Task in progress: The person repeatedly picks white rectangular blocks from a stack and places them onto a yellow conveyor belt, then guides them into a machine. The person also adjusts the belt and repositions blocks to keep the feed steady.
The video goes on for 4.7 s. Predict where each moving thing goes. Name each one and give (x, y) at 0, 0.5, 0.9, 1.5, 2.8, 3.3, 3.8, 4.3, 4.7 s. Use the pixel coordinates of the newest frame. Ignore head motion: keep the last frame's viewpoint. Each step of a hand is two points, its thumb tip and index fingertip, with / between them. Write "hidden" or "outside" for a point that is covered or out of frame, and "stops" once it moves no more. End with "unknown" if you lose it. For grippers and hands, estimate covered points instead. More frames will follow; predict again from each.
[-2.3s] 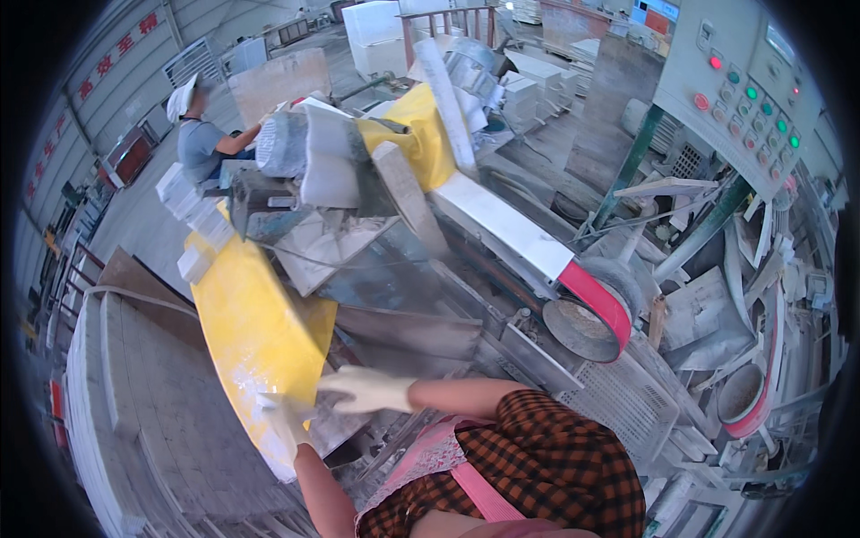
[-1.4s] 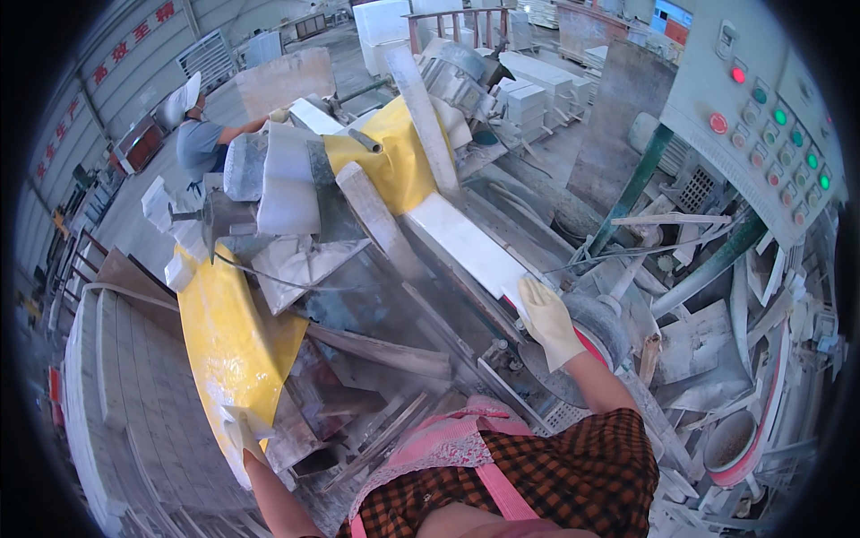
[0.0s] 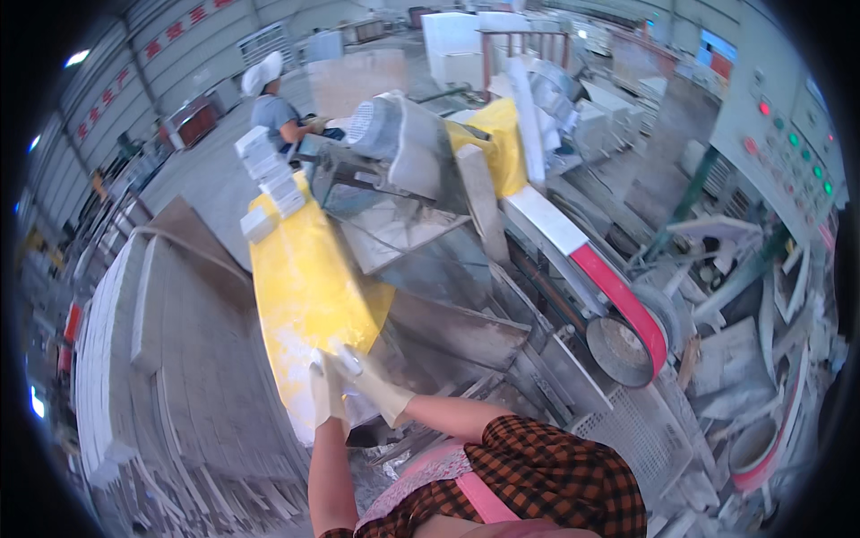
left hand: (327, 356)/(322, 357) (339, 355)/(310, 359) (329, 358)/(302, 359) (323, 360)/(298, 365) stops
right hand: (339, 353)/(339, 344) (387, 342)/(384, 329) (551, 263)/(555, 249) (557, 275)/(567, 253) (563, 276)/(572, 260) (569, 274)/(575, 261) (575, 269)/(579, 270) (576, 272)/(582, 272) (582, 270)/(584, 275)

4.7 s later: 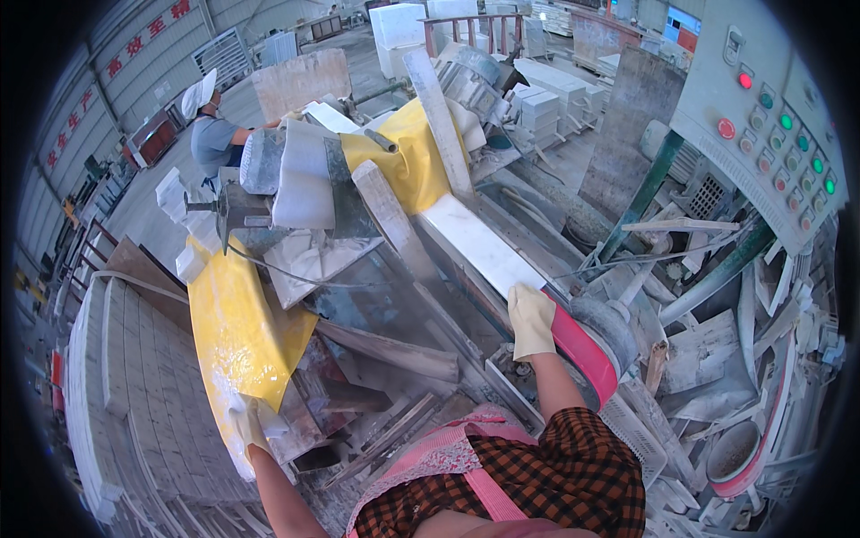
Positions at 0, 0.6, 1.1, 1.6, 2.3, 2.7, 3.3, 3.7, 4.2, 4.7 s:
white square tile: (523, 281) (523, 281) (523, 281) (523, 281) (523, 281) (523, 281) (523, 281) (546, 309) (548, 302) (515, 279)
right hand: (513, 289)/(517, 293) (516, 289)/(520, 297) (519, 291)/(524, 299) (523, 291)/(528, 299) (530, 292)/(533, 301) (533, 292)/(535, 302) (536, 294)/(540, 302) (547, 320)/(550, 304) (539, 319)/(534, 291) (516, 290)/(507, 268)

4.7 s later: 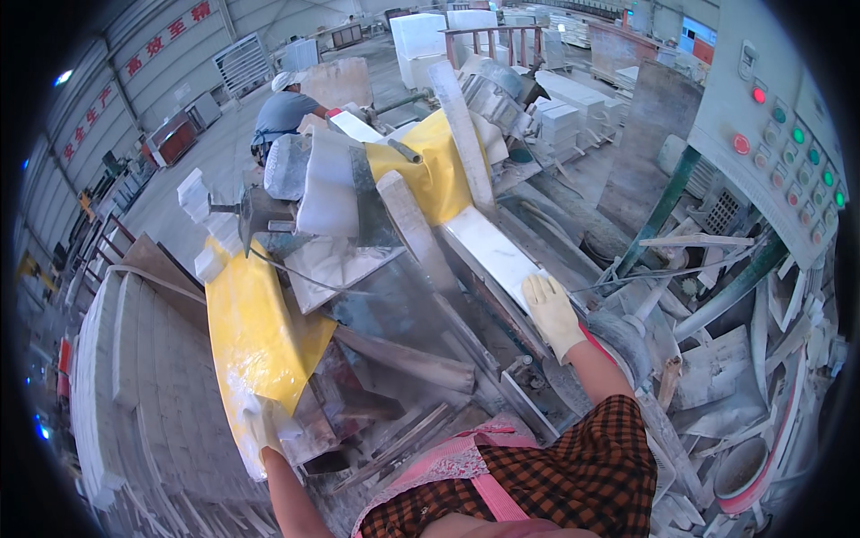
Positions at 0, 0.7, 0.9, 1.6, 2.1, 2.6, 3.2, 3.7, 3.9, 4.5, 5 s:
white square tile: (537, 292) (324, 365) (269, 393) hidden hidden hidden hidden hidden hidden hidden hidden
right hand: (534, 303)/(527, 281) (356, 343)/(358, 343) (276, 387)/(278, 374) (418, 320)/(414, 310) (486, 262)/(489, 245) (457, 248)/(465, 223) (478, 273)/(483, 244) (493, 286)/(498, 260) (481, 257)/(486, 238) (449, 240)/(457, 220) (467, 261)/(475, 234)

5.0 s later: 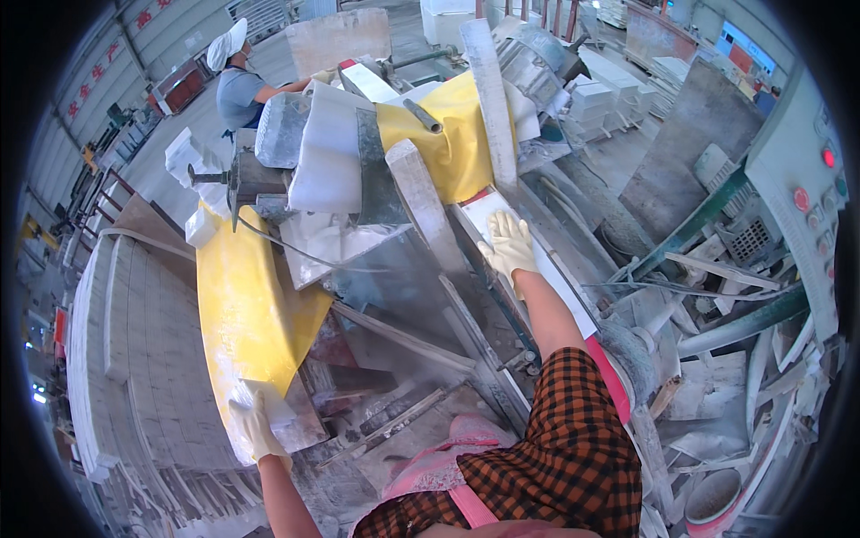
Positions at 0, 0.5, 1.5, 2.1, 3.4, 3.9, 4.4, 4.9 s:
white square tile: (580, 320) (580, 320) (577, 348) (560, 326) hidden hidden hidden hidden
white square tile: (548, 273) (548, 273) (548, 273) (548, 273) (548, 273) (534, 283) (518, 254) (499, 226)
white square tile: (485, 213) (485, 213) (485, 213) (485, 213) (485, 213) (485, 213) (506, 242) (493, 226)
right hand: (480, 245)/(492, 215) (497, 268)/(508, 239) (576, 348)/(576, 321) (555, 315)/(549, 286) (427, 321)/(417, 304) (539, 291)/(533, 263) (523, 271)/(510, 233) (502, 239)/(513, 225)

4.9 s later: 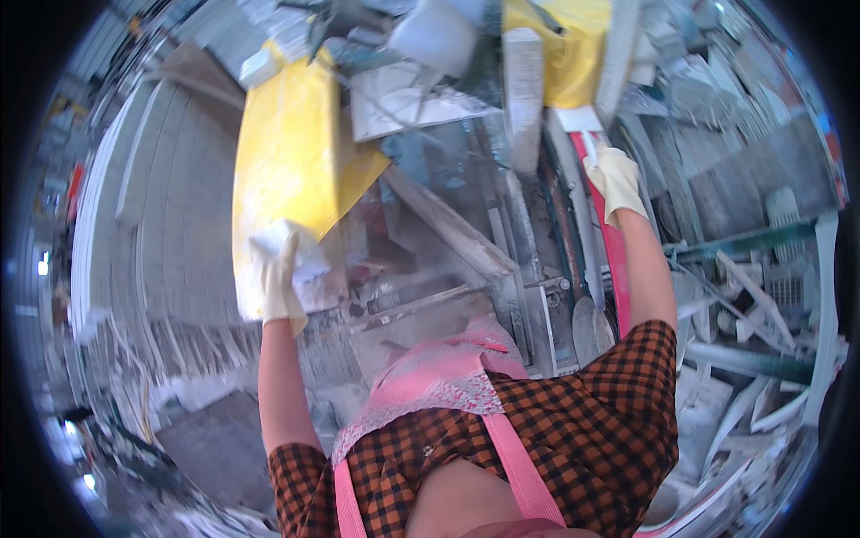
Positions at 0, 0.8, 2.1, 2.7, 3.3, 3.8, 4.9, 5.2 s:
stack of white square tiles: (292, 252) (293, 242) (307, 248) (293, 259) (218, 197) (234, 61) (266, 43) (270, 43)
white square tile: (593, 147) (296, 238) hidden hidden hidden hidden hidden hidden
white square tile: (587, 144) (289, 240) hidden hidden hidden hidden hidden hidden
left hand: (294, 234)/(257, 237) (296, 229)/(263, 228) (274, 258)/(277, 249) (257, 266)/(276, 249) (201, 201)/(221, 189) (227, 59)/(243, 58) (258, 37)/(264, 42) (259, 38)/(267, 42)
right hand: (587, 160)/(599, 153) (304, 257)/(307, 217) (329, 234)/(329, 235) (306, 253)/(316, 246) (261, 166)/(273, 144) (285, 166)/(295, 141) (276, 165)/(285, 142) (274, 163)/(281, 141)

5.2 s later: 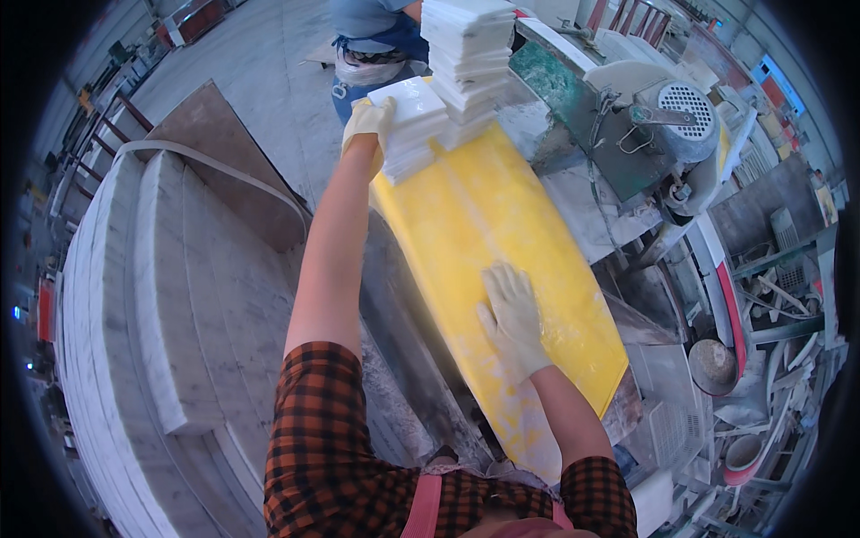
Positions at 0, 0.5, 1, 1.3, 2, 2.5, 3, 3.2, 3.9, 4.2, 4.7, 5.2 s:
left hand: (388, 98)/(378, 107) (408, 266)/(412, 255) (432, 418)/(439, 405) (527, 409)/(515, 384) (558, 358)/(541, 347) (560, 356)/(545, 347) (547, 367)/(531, 350) (536, 368)/(517, 349) (561, 366)/(544, 356) (566, 363)/(548, 354) (573, 357)/(546, 351) (587, 372)/(569, 371)
right hand: (485, 307)/(490, 275) (482, 304)/(491, 270) (544, 314)/(556, 279) (656, 372)/(666, 355) (691, 404)/(696, 394) (693, 374)/(699, 362) (715, 343)/(720, 330) (716, 345)/(716, 341) (696, 347)/(697, 345) (697, 348)/(701, 342) (693, 339)/(697, 330) (698, 339)/(699, 324)

